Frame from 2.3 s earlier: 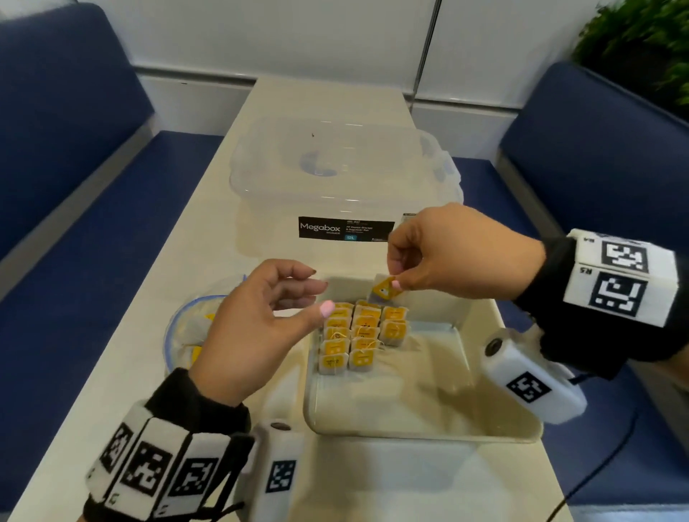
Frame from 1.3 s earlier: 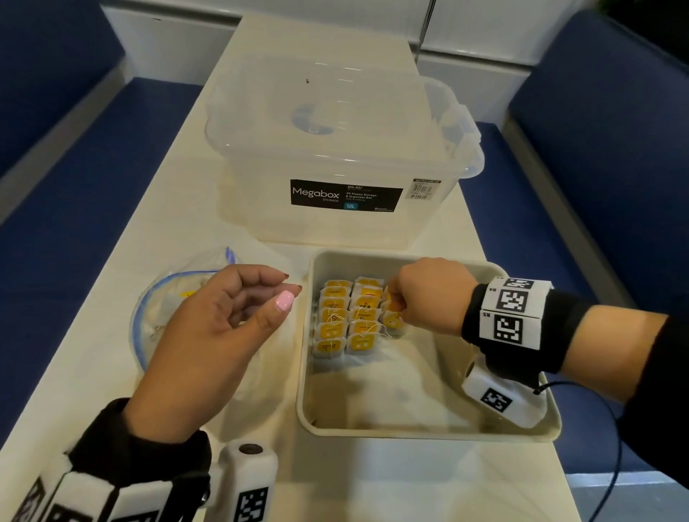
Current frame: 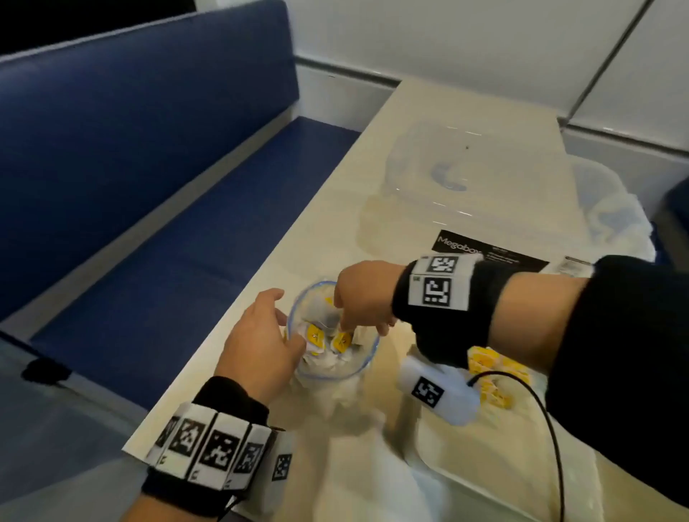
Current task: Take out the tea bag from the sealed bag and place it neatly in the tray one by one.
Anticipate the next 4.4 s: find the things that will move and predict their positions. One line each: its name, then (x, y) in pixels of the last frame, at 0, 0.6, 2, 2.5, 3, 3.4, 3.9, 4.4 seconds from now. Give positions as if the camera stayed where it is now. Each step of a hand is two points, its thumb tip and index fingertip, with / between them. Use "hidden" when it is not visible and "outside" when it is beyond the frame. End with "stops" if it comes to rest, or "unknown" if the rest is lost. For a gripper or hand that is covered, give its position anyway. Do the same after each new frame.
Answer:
yellow-tagged tea bag: hidden hidden (380, 292) (415, 308) (459, 303) (492, 304) (574, 377) (528, 412)
yellow-tagged tea bag: hidden hidden (362, 279) (393, 293) (401, 300) (425, 301) (416, 314) (414, 321)
left hand: (301, 334)/(282, 289) (292, 319)/(281, 284) (376, 292)/(380, 301) (405, 300)/(416, 310) (382, 277)/(412, 282) (405, 279)/(425, 276) (392, 285)/(419, 295) (391, 295)/(420, 303)
right hand: (339, 319)/(358, 327) (301, 321)/(311, 322) (389, 277)/(393, 273) (398, 298)/(403, 284) (452, 288)/(470, 287) (482, 293)/(496, 290) (554, 355)/(557, 351) (525, 396)/(523, 399)

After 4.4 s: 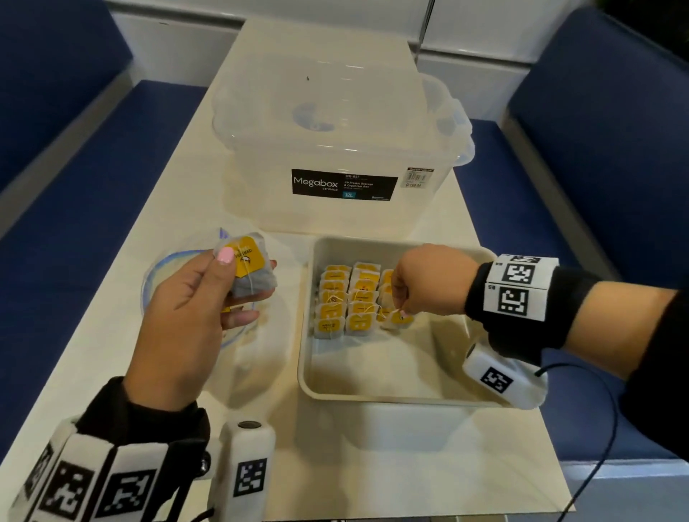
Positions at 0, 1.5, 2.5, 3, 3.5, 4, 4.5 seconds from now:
yellow-tagged tea bag: (249, 267) (381, 297) (387, 327) (390, 332) stops
left hand: (224, 248)/(263, 248) (329, 305)/(293, 264) (263, 295)/(232, 268) (189, 316)/(179, 304) (172, 337)/(166, 286) (136, 351)/(139, 289) (152, 347)/(138, 283)
right hand: (400, 305)/(399, 308) (381, 287)/(382, 283) (394, 307)/(394, 311) (394, 291)/(394, 279) (247, 295)/(237, 286) (228, 315)/(218, 305) (193, 282)/(196, 282)

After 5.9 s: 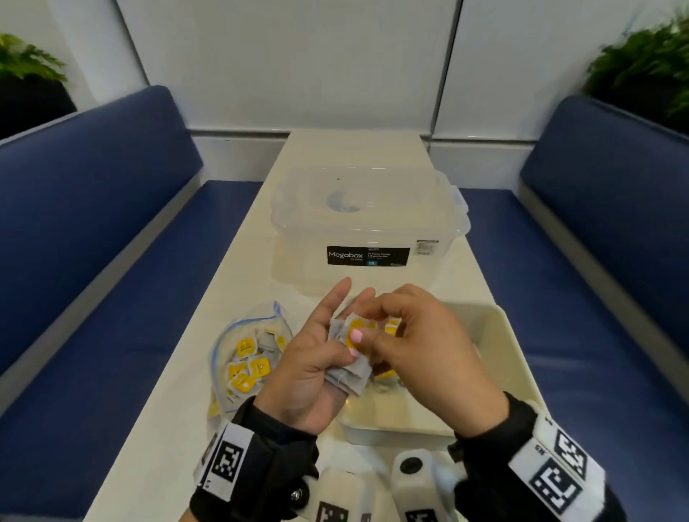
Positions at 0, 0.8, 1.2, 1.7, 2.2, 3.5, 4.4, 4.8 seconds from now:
yellow-tagged tea bag: (356, 335) (373, 283) (372, 277) (390, 243) (404, 289) (434, 260) (410, 258) (411, 259)
yellow-tagged tea bag: hidden hidden (376, 313) (373, 327) (395, 340) (459, 300) (429, 291) (421, 303)
yellow-tagged tea bag: (349, 376) (362, 362) (347, 354) (344, 366) (361, 371) (444, 340) hidden hidden
left hand: (360, 354)/(364, 281) (390, 316)/(396, 292) (374, 292)/(391, 279) (375, 313)/(384, 308) (398, 318)/(393, 276) (454, 273)/(456, 265) (423, 269)/(431, 269) (422, 275)/(427, 269)
right hand: (348, 329)/(347, 321) (371, 247)/(369, 252) (375, 249)/(375, 262) (399, 233)/(397, 236) (389, 264)/(384, 263) (454, 275)/(464, 268) (430, 266)/(442, 266) (433, 233)/(437, 232)

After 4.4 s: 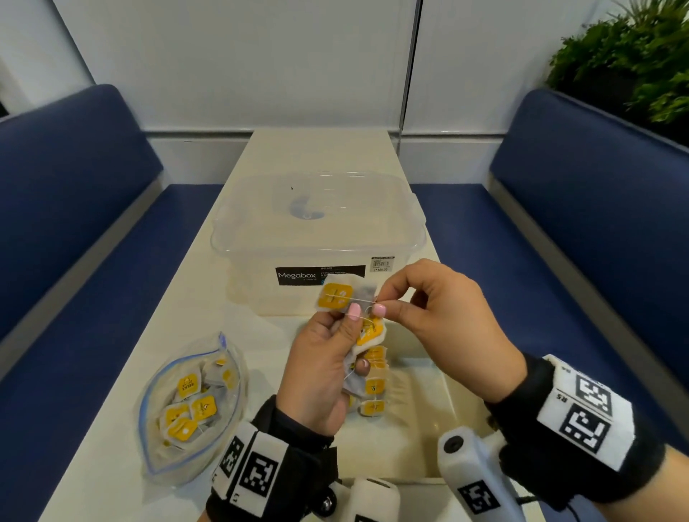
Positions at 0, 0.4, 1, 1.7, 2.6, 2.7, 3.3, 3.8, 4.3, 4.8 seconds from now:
yellow-tagged tea bag: (346, 296) (348, 295) (391, 327) (394, 352) (397, 362) (397, 362) (389, 363) (378, 364) stops
yellow-tagged tea bag: (368, 332) (360, 345) (330, 385) (294, 422) (299, 435) (300, 432) (316, 376) (329, 353) (363, 332) (413, 359)
yellow-tagged tea bag: hidden hidden hidden (268, 469) (266, 477) (267, 476) (290, 420) (297, 410) (290, 415) (271, 424)
left hand: (361, 308)/(372, 304) (359, 315)/(368, 304) (336, 358)/(339, 345) (296, 402)/(303, 382) (305, 412)/(312, 391) (303, 409)/(309, 388) (323, 360)/(311, 342) (328, 371)/(324, 349) (311, 370)/(308, 348) (304, 375)/(288, 356)
right hand: (369, 303)/(379, 306) (368, 268)/(374, 266) (395, 312)/(396, 316) (401, 336)/(403, 340) (409, 340)/(412, 346) (408, 338)/(413, 343) (318, 376)/(332, 374) (340, 343)/(341, 338) (370, 326)/(374, 323) (412, 339)/(414, 344)

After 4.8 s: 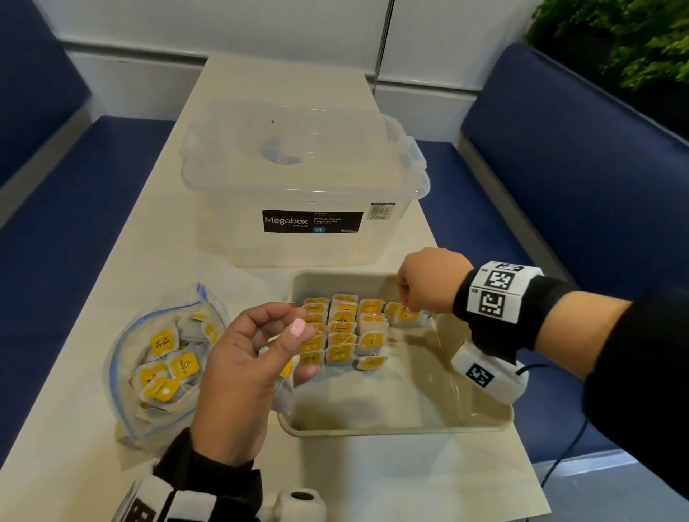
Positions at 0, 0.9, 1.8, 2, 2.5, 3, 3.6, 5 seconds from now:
yellow-tagged tea bag: (409, 315) (393, 326) hidden hidden hidden (393, 323) stops
yellow-tagged tea bag: (284, 382) (282, 383) (301, 357) (311, 352) (322, 307) (354, 299) (399, 326) (393, 335)
left hand: (318, 329)/(296, 311) (292, 329)/(292, 311) (298, 338)/(297, 293) (303, 338)/(296, 275) (336, 331)/(328, 310) (338, 335)/(315, 297) (291, 372)/(285, 346) (225, 367)/(230, 345)
right hand: (410, 296)/(410, 300) (398, 300)/(405, 307) (324, 307)/(331, 310) (301, 333)/(309, 340) (322, 293)/(322, 293) (361, 290)/(367, 286) (409, 306)/(405, 312) (378, 298)/(387, 290)

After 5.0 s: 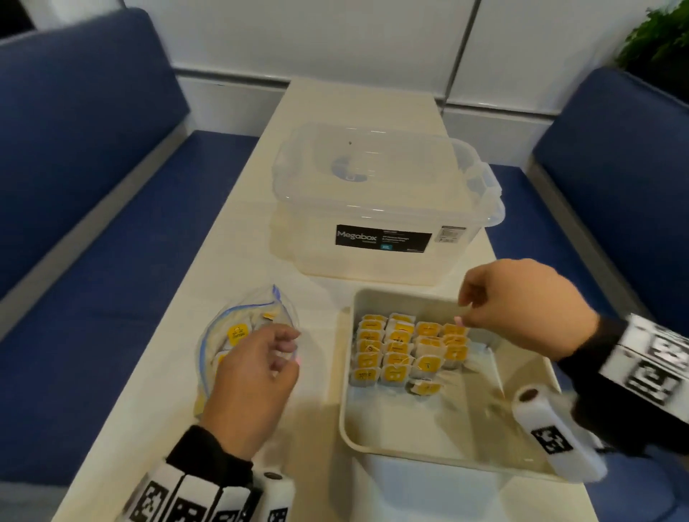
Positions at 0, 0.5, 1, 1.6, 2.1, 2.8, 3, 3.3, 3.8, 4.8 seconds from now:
yellow-tagged tea bag: hidden hidden (270, 320) (375, 322) (414, 316) (395, 334) (402, 335) (408, 331) (496, 316) (457, 365)
yellow-tagged tea bag: hidden hidden hidden hidden hidden (303, 339) (342, 371) (385, 398) (388, 399) (371, 418)
left hand: (295, 360)/(303, 339) (262, 343)/(258, 344) (270, 329)/(275, 301) (249, 356)/(250, 349) (253, 353)/(251, 347) (311, 331)/(305, 293) (349, 369)/(336, 339) (392, 401)/(423, 366) (388, 404)/(399, 351) (373, 426)/(367, 366)
right hand: (450, 314)/(461, 307) (380, 365)/(401, 364) (315, 366)/(323, 318) (369, 335)/(356, 277) (404, 329)/(396, 284) (382, 330)/(374, 309) (405, 321)/(406, 317) (424, 326)/(431, 326) (501, 311)/(503, 307) (468, 343)/(469, 353)

